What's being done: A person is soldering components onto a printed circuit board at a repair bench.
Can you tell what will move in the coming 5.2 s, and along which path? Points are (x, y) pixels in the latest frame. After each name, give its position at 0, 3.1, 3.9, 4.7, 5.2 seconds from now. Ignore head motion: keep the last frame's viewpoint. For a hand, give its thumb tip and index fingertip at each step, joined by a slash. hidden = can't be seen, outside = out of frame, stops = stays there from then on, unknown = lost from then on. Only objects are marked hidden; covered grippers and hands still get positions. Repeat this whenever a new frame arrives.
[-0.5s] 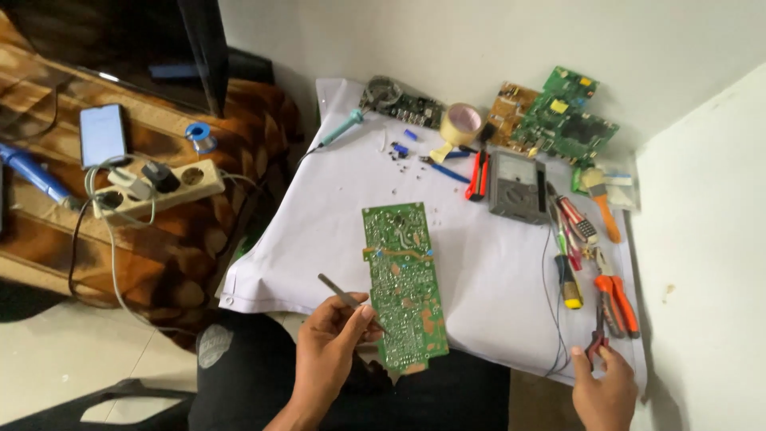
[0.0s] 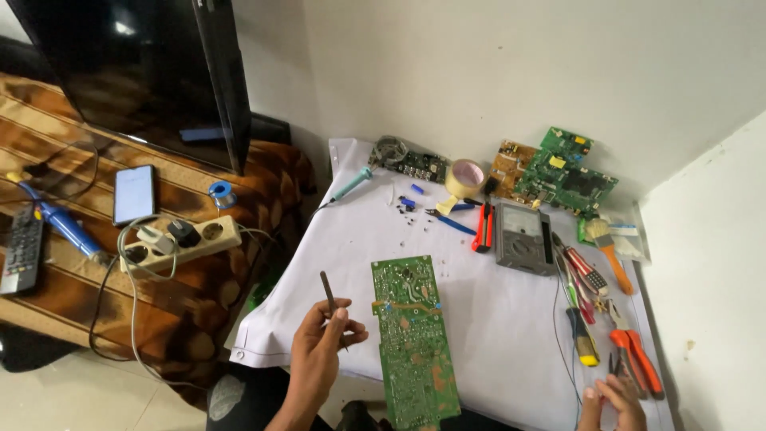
long green circuit board: (414, 340) (414, 340) (411, 327) (406, 314) (404, 315)
teal soldering iron: (349, 186) outside (468, 350) (468, 336) (461, 343)
metal tweezers: (332, 304) (330, 418) (367, 332) (348, 288) (352, 295)
red and black needle-nose pliers: (616, 374) (600, 388) stops
left hand: (342, 309)/(351, 304) outside (373, 338)/(383, 325) (364, 291)/(366, 284) (370, 299)/(370, 295)
right hand: (587, 383)/(595, 381) outside (486, 356)/(478, 349) (482, 349)/(481, 342) (468, 357)/(477, 354)

